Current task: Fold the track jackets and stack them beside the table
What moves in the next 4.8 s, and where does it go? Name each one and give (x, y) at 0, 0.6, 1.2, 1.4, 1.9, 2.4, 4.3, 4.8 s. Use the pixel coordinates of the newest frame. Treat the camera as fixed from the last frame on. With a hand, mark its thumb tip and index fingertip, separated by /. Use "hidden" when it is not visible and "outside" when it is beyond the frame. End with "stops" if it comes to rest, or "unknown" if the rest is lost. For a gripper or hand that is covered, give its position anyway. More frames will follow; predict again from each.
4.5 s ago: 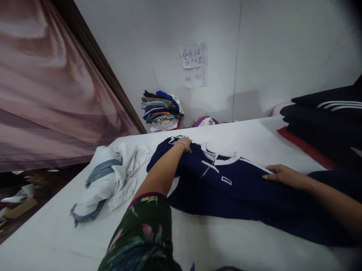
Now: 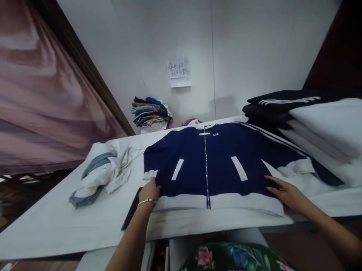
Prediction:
navy track jacket with white trim: (207, 167) (206, 167) (206, 169) (206, 169) (205, 165) (207, 164) (200, 165) (200, 167)
left hand: (157, 186)/(155, 181) (185, 183)/(180, 174) (186, 183)/(180, 174) (186, 183)/(180, 174) (186, 181)/(181, 173) (225, 130)/(231, 133) (167, 107)/(166, 107) (205, 124)/(205, 122)
right hand: (267, 187)/(263, 178) (295, 155)/(296, 145) (287, 155)/(289, 159) (286, 148)/(290, 149) (300, 85)/(300, 89) (230, 130)/(223, 120) (215, 164)/(214, 156) (221, 133)/(216, 136)

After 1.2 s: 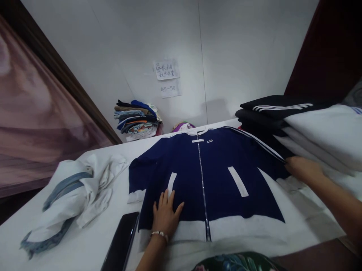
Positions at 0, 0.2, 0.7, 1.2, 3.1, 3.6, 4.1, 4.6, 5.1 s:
navy track jacket with white trim: (203, 184) (203, 184) (203, 184) (206, 187) (196, 181) (196, 184) (193, 178) stops
left hand: (180, 203)/(173, 191) (180, 203)/(173, 191) (180, 201)/(174, 191) (224, 144)/(230, 146) (155, 115)/(154, 114) (200, 137)/(200, 134) (211, 181)/(206, 176) (212, 192)/(203, 182) (218, 207)/(214, 197)
right hand: (286, 164)/(288, 168) (285, 157)/(288, 158) (301, 94)/(299, 97) (232, 147)/(222, 132) (212, 177)/(210, 167) (217, 142)/(211, 145) unknown

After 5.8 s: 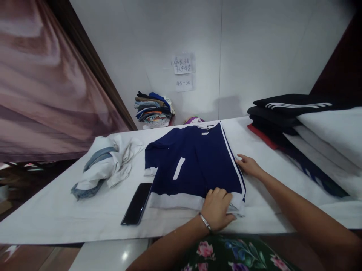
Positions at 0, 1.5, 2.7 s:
navy track jacket with white trim: (197, 166) (198, 165) (217, 175)
left hand: (240, 219)/(233, 200) (252, 211)/(235, 194) (208, 227)/(218, 215)
right hand: (236, 160)/(236, 155) (225, 142)/(231, 140) (265, 160)/(267, 152)

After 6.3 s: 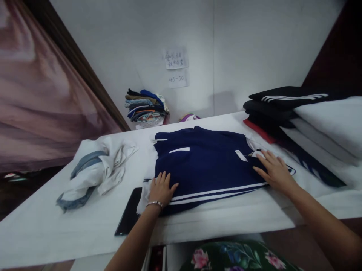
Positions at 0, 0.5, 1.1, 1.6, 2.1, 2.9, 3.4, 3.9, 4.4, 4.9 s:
navy track jacket with white trim: (209, 166) (203, 171) (200, 170) (202, 169) (211, 167) (214, 163) (215, 172) (212, 170) (213, 168) (215, 166)
left hand: (176, 183)/(170, 174) (173, 185)/(169, 175) (173, 185)/(168, 175) (172, 184)/(168, 174) (178, 185)/(173, 175) (155, 156)/(151, 155) (161, 148)/(155, 147) (162, 149)/(158, 147) unknown
right hand: (256, 169)/(254, 158) (260, 143)/(261, 140) (251, 143)/(247, 143) (252, 135)/(253, 135) (256, 138)/(261, 134) (233, 167)/(226, 156) (204, 124)/(204, 126) (186, 138)/(187, 135) unknown

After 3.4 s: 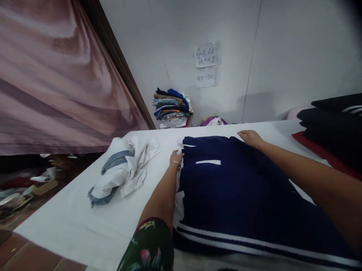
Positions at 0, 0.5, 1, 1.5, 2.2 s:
right hand: (239, 134)/(236, 135) (212, 145)/(213, 141) unknown

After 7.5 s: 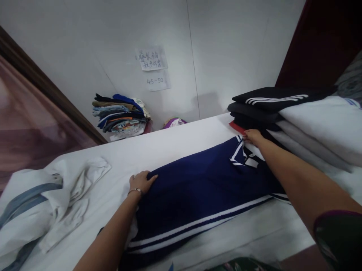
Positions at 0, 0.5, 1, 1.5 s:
left hand: (156, 175)/(151, 175) (157, 173)/(150, 171) (172, 187)/(167, 175) (155, 193)/(160, 188)
right hand: (241, 129)/(241, 132) (235, 139)/(233, 137) (220, 154)/(219, 149) (226, 181)/(213, 173)

